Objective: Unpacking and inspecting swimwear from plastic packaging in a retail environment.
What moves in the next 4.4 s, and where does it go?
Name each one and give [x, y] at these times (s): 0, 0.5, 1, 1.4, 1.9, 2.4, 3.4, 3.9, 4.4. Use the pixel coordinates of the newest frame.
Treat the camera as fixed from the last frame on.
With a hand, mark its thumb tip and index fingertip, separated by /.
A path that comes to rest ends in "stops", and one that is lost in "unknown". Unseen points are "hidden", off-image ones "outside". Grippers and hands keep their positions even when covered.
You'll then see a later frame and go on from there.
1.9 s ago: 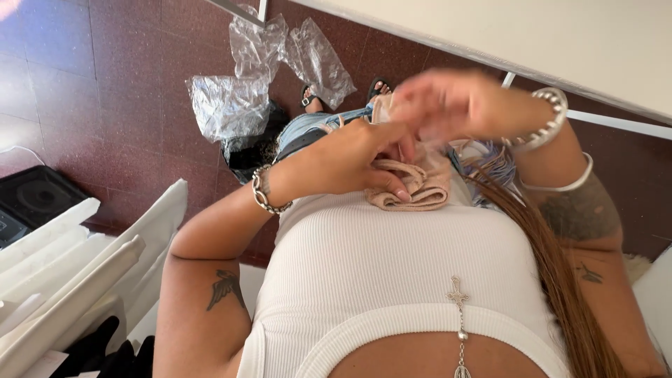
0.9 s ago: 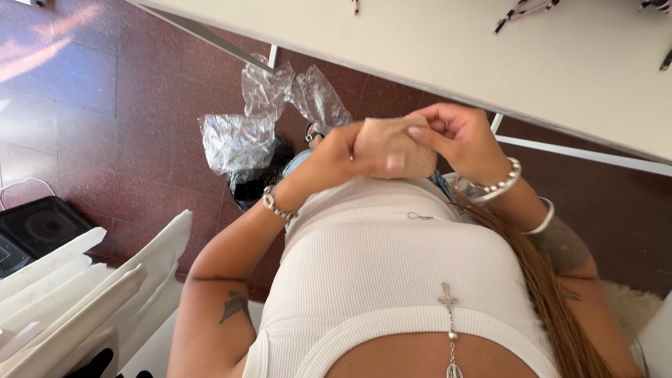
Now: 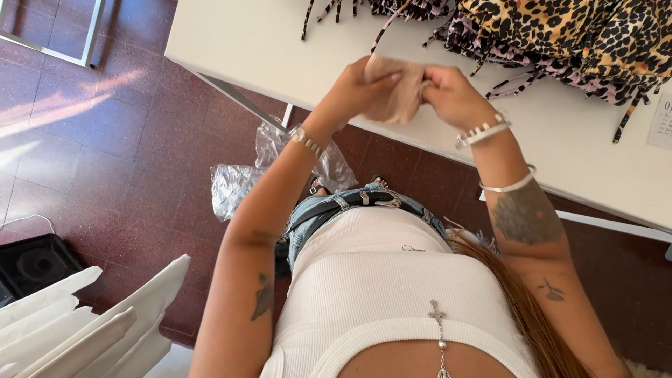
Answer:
beige bikini bottom: [395, 89] [377, 67] [402, 78] [380, 88] stops
gray bikini bottom: hidden hidden hidden [463, 280] [461, 280] [500, 316] outside outside outside
left hand: [399, 81]/[395, 76] [383, 60]/[359, 25] [407, 96]/[418, 66] [390, 125]/[392, 99] [457, 288]/[464, 272] [461, 306]/[471, 298] outside outside outside
right hand: [414, 91]/[402, 90] [414, 83]/[422, 44] [438, 215]/[438, 210] [408, 286]/[408, 286] [452, 279]/[465, 278] [451, 307]/[454, 307] outside [398, 297]/[405, 301] [490, 275]/[483, 267]

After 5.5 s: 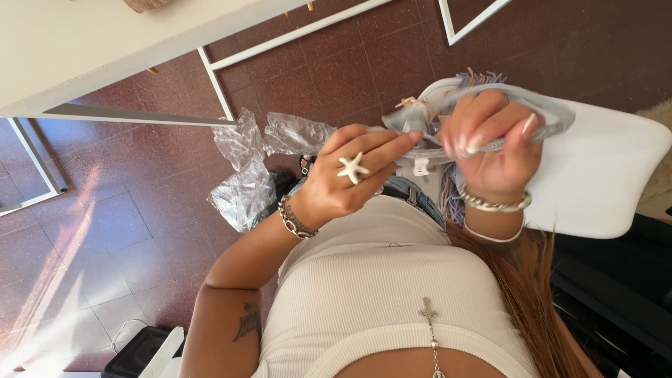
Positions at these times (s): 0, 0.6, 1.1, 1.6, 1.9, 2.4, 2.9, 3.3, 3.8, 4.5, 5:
gray bikini bottom: [430, 131] [396, 136] [391, 149] [367, 140] [344, 162] [344, 165] [308, 172] [259, 172] [266, 41] outside outside
left hand: [398, 161]/[401, 159] [373, 145]/[372, 152] [378, 162]/[373, 162] [370, 154]/[357, 155] [352, 144]/[349, 145] [327, 144]/[337, 145] [290, 166]/[311, 166] [212, 153]/[229, 157] [200, 31]/[203, 33] outside outside
right hand: [525, 130]/[482, 152] [424, 128]/[430, 124] [396, 156]/[407, 145] [387, 169]/[382, 145] [364, 160]/[360, 140] [366, 144]/[363, 134] [333, 163]/[346, 154] [279, 182]/[292, 171] [327, 43]/[339, 32] outside outside

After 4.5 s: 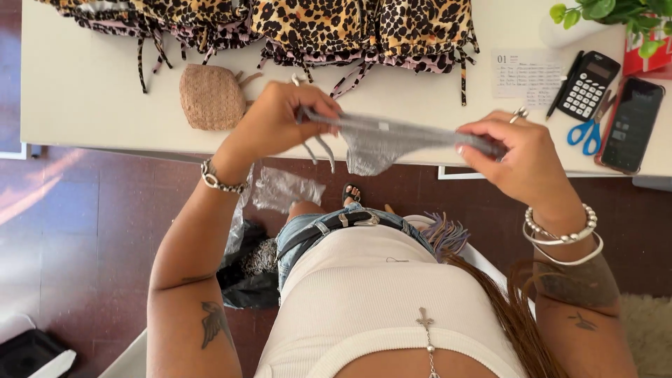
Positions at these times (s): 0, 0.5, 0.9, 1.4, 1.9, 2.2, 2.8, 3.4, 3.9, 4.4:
gray bikini bottom: [380, 142] [374, 115] [368, 115] [365, 118] [363, 124] [363, 121] [374, 120] [363, 134] [354, 149] [330, 198]
left hand: [337, 129]/[338, 124] [329, 136]/[336, 142] [320, 137]/[327, 146] [321, 129]/[321, 138] [323, 144]/[326, 141] [337, 149]/[348, 137] [361, 148]/[360, 119] [354, 138]/[347, 109] [357, 151]/[353, 142] [339, 192]/[334, 177]
right hand: [461, 150]/[460, 133] [428, 146]/[429, 143] [427, 151]/[426, 155] [412, 162]/[414, 168] [378, 140]/[373, 142] [371, 145]/[363, 126] [367, 83]/[392, 85] [370, 175]/[367, 151] [369, 143]/[370, 106] [350, 197]/[340, 196]

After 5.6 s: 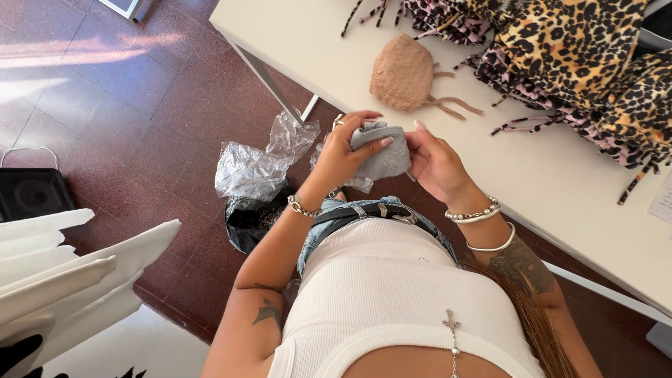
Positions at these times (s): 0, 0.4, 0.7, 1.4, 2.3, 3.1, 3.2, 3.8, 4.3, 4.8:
beige bikini bottom: [402, 73] [402, 73] [401, 55] [409, 48] stops
gray bikini bottom: [380, 151] [341, 103] [370, 120] [384, 93] [392, 99] stops
purple bikini bottom: hidden hidden hidden hidden [494, 302] [443, 316] [447, 320] [478, 361] [447, 373] [418, 352]
left hand: [390, 144]/[371, 137] [355, 96]/[339, 83] [381, 111]/[369, 99] [392, 81]/[377, 69] [448, 140]/[443, 101] [410, 312]/[414, 297] [413, 311]/[418, 297] [435, 349]/[442, 351] outside outside
right hand: [412, 131]/[391, 134] [386, 125]/[392, 97] [396, 90]/[383, 71] [385, 114]/[384, 98] [420, 265]/[428, 254] [440, 321]/[449, 322] [441, 320]/[443, 322] [397, 341]/[399, 340] [400, 317]/[401, 308] [374, 261]/[376, 254]

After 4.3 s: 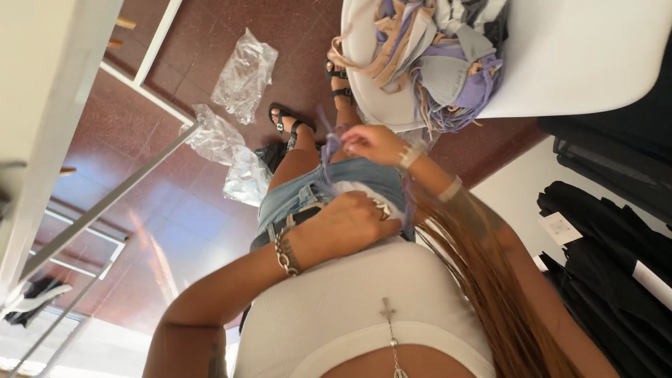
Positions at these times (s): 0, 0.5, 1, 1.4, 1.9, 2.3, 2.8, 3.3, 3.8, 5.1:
purple bikini bottom: [362, 191] [328, 216] [265, 177] [246, 248] [205, 317] [219, 326] [161, 165] [101, 286] outside outside
left hand: [385, 225]/[387, 229] [352, 268]/[383, 270] [343, 281]/[367, 272] [272, 288]/[268, 278] [190, 367]/[186, 335] [175, 365]/[183, 331] [93, 282]/[89, 266] [73, 274]/[49, 254] outside [13, 126]/[21, 107]
right hand: [351, 150]/[344, 140] [292, 147]/[290, 136] [296, 81]/[271, 43] [271, 195]/[216, 130] [225, 269]/[126, 217] [228, 278]/[134, 223] [360, 24]/outside [108, 255]/[44, 232] outside outside

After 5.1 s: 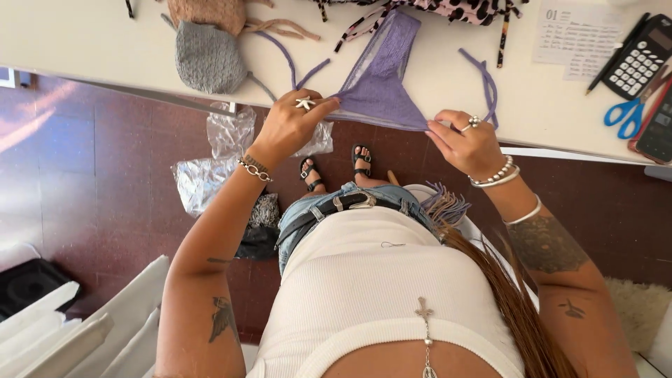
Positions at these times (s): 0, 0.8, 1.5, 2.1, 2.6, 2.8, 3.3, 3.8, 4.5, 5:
purple bikini bottom: [384, 84] [391, 79] [405, 77] [404, 99] [348, 96] [345, 136] [184, 28] [194, 15] hidden hidden
left hand: [321, 109]/[333, 108] [338, 117]/[359, 110] [400, 105]/[391, 73] [391, 102]/[385, 73] [354, 107]/[341, 93] [323, 144]/[316, 128] [193, 34]/[176, 19] [198, 25]/outside [134, 107]/[132, 91] [393, 258]/[404, 244]
right hand: [431, 128]/[431, 123] [410, 110]/[394, 94] [401, 38]/[408, 6] [395, 138]/[402, 118] [370, 150]/[345, 54] [340, 160]/[316, 115] [219, 36]/[202, 28] [312, 78]/[327, 52] [377, 249]/[379, 247] [413, 241]/[412, 246]

